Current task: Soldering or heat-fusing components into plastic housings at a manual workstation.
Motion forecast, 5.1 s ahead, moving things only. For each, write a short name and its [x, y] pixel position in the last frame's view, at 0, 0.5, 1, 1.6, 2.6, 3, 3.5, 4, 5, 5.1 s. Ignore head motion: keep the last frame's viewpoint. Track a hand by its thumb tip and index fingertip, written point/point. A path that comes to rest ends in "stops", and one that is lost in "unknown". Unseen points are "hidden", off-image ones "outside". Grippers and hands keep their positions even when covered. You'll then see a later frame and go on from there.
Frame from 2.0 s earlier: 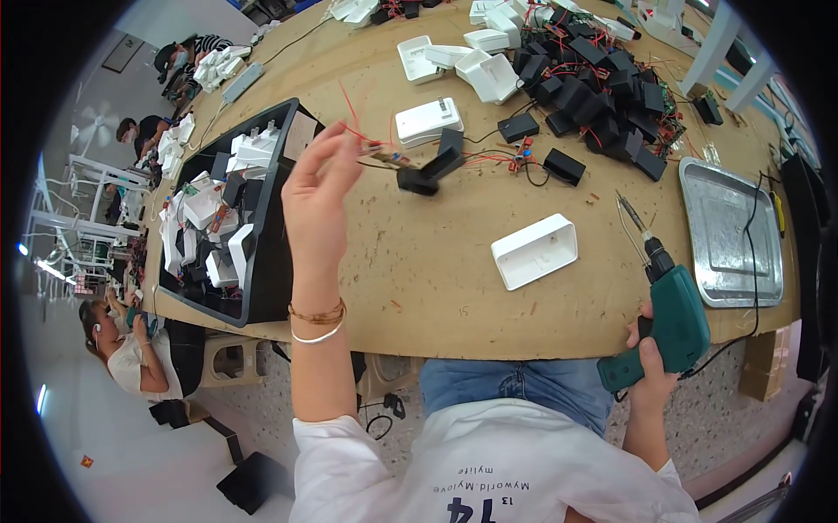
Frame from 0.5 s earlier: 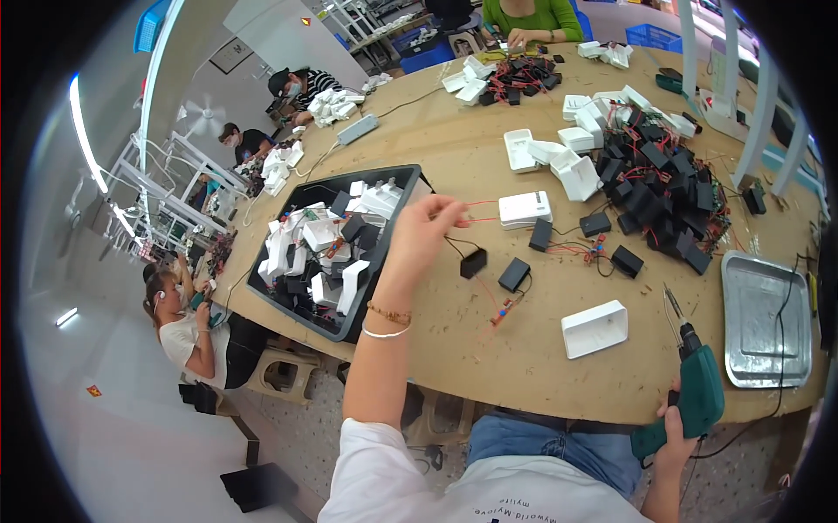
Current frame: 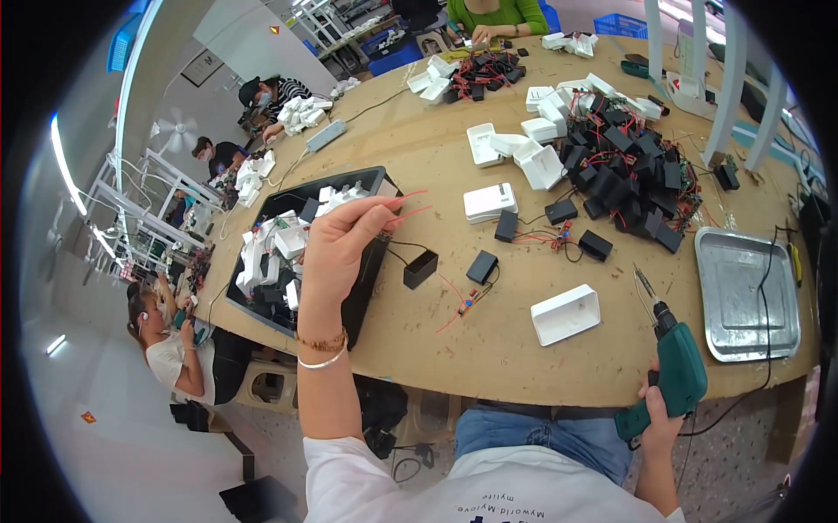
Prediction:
green soldering gun: [678, 363] [676, 364] [680, 368] [680, 371] [651, 397] [655, 396] [656, 397] [657, 398] [670, 408] [672, 407]
black module with wired circuit board: [419, 268] [479, 358] [486, 352] hidden [490, 344] stops
left hand: [379, 206]/[390, 203] [449, 264]/[468, 288] [525, 307]/[489, 282] [536, 325]/[537, 318] [562, 328]/[565, 323] stops
right hand: [650, 392]/[659, 360] [647, 388]/[657, 359] [647, 391]/[656, 362] [647, 393]/[654, 364] [621, 424]/[629, 408] [625, 421]/[632, 409] unknown

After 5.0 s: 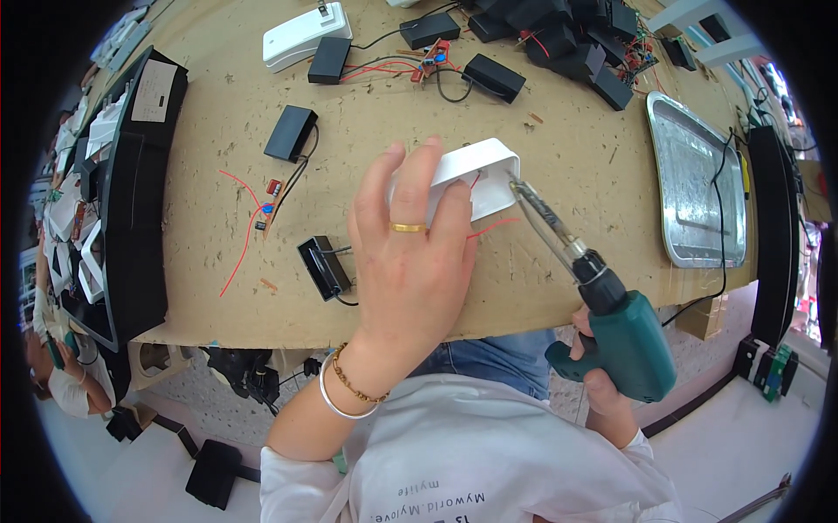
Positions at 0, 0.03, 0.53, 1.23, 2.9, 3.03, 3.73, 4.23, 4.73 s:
green soldering gun: [626, 336] [630, 336] [640, 330] [635, 327] [601, 318] [601, 318] [604, 314] [627, 345] [625, 331]
left hand: [449, 221]/[455, 203] [452, 222]/[456, 203] [471, 243]/[481, 199] [468, 225]/[477, 198] [462, 206]/[459, 190] [463, 206]/[459, 191] [464, 207]/[458, 197] [463, 208]/[458, 201] [467, 220]/[454, 162]
right hand: [583, 376]/[582, 328] [587, 379]/[584, 324] [605, 383]/[596, 305] [597, 380]/[592, 304] [559, 354]/[566, 317] [559, 352]/[567, 314] [563, 351]/[570, 311] [578, 384]/[584, 326] [588, 373]/[579, 308]

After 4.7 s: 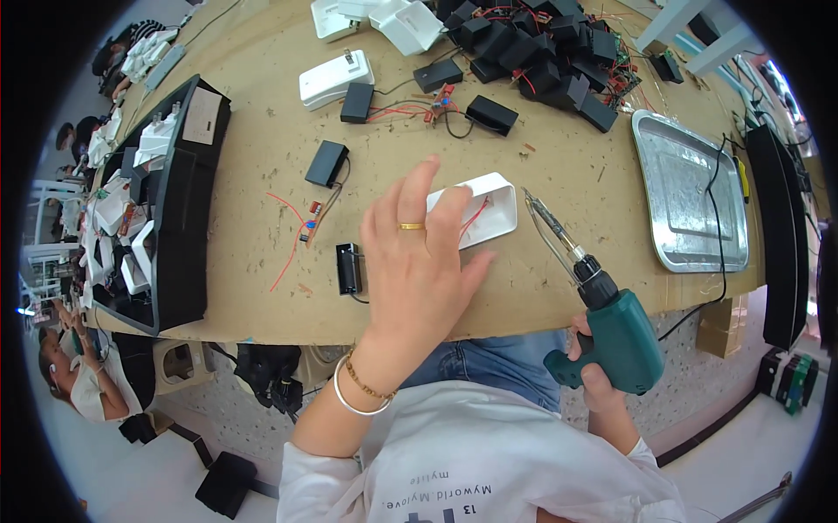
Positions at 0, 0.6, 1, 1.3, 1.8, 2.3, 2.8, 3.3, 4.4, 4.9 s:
green soldering gun: [619, 335] [618, 316] [613, 318] [611, 324] [643, 305] [647, 305] [643, 303] [645, 302] [645, 304] [623, 340]
white plastic housing: [335, 77] [335, 77] [335, 77] [321, 81] [462, 227] [458, 230] [458, 230] [458, 230] [455, 206] [486, 210]
black module with wired circuit board: [326, 163] [326, 163] [326, 163] [326, 163] [326, 163] [324, 170] [323, 175] hidden [411, 324] [422, 342]
right hand: [585, 373]/[577, 317] [590, 356]/[584, 305] [582, 357]/[576, 309] [580, 361]/[571, 313] [622, 346]/[602, 296] [624, 345]/[604, 296] [622, 342]/[601, 295] [623, 344]/[604, 293] [624, 347]/[599, 299] [587, 385]/[581, 325]

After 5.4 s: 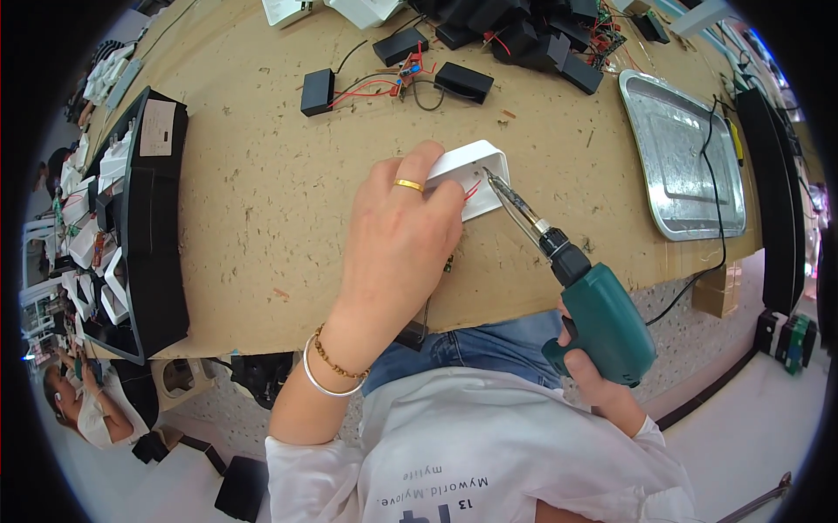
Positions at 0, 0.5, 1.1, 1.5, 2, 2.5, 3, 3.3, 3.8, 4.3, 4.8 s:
right hand: [562, 351]/[565, 313] [555, 350]/[559, 326] [552, 352]/[557, 330] [549, 348]/[555, 328] [553, 346]/[557, 321] [557, 345]/[562, 315] [555, 347]/[560, 311] [552, 346]/[559, 311] [552, 345]/[559, 311] [564, 350]/[570, 305] [562, 353]/[570, 298]

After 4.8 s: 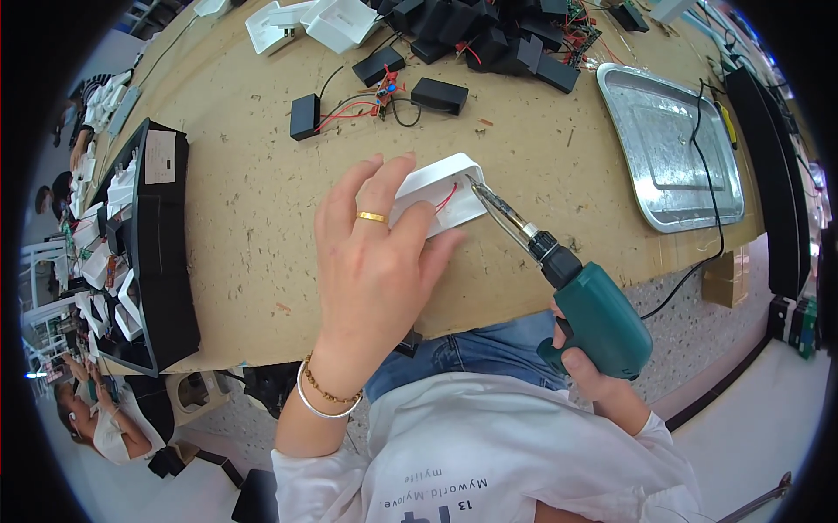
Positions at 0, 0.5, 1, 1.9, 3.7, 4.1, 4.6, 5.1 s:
green soldering gun: [600, 312] [599, 310] [605, 314] [588, 307] [586, 293] [590, 298] [618, 303] [639, 248]
white plastic housing: [440, 195] [434, 190] [438, 190] [442, 189] hidden [445, 187] [443, 188] [377, 174]
black module with wired circuit board: [409, 344] [412, 341] [409, 339] [408, 342] hidden [409, 343] [407, 343] [394, 321]
left hand: [434, 234]/[417, 226] [441, 230]/[419, 222] [435, 211]/[422, 208] [432, 214]/[425, 207] unknown
right hand: [554, 353]/[561, 299] [563, 358]/[558, 301] [564, 365]/[557, 303] [546, 343]/[548, 315] [546, 336]/[550, 299] [549, 344]/[552, 297] [581, 350]/[566, 301] [623, 294]/[593, 258]

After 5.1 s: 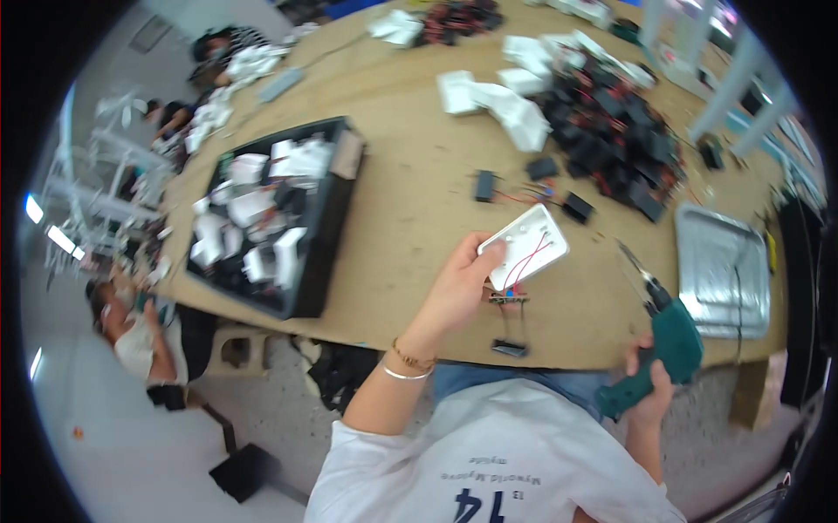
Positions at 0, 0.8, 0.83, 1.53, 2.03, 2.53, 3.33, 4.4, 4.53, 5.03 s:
white plastic housing: [524, 246] [224, 230] stops
white plastic housing: [457, 92] [457, 92] [457, 92] [533, 243] [541, 264] stops
black module with wired circuit board: [576, 208] [576, 208] [576, 208] [576, 208] [576, 208] [533, 204] [423, 308] [421, 330] [417, 336] [446, 328]
black module with wired circuit board: [484, 186] [484, 186] [484, 186] [484, 186] [483, 186] [481, 185] [461, 189] stops
left hand: [498, 250]/[492, 240] [398, 116]/[377, 107] [421, 107]/[399, 101] [511, 236]/[511, 217] [508, 198]/[503, 175] [481, 171]/[482, 176] [447, 221]/[434, 218] [445, 268]/[436, 272] [450, 280]/[435, 278] [478, 302]/[477, 293]
right hand: [656, 365]/[642, 340] [650, 347]/[647, 320] [647, 348]/[645, 321] [647, 346]/[641, 321] [644, 348]/[640, 324] [643, 348]/[640, 323] [648, 350]/[647, 321] stops

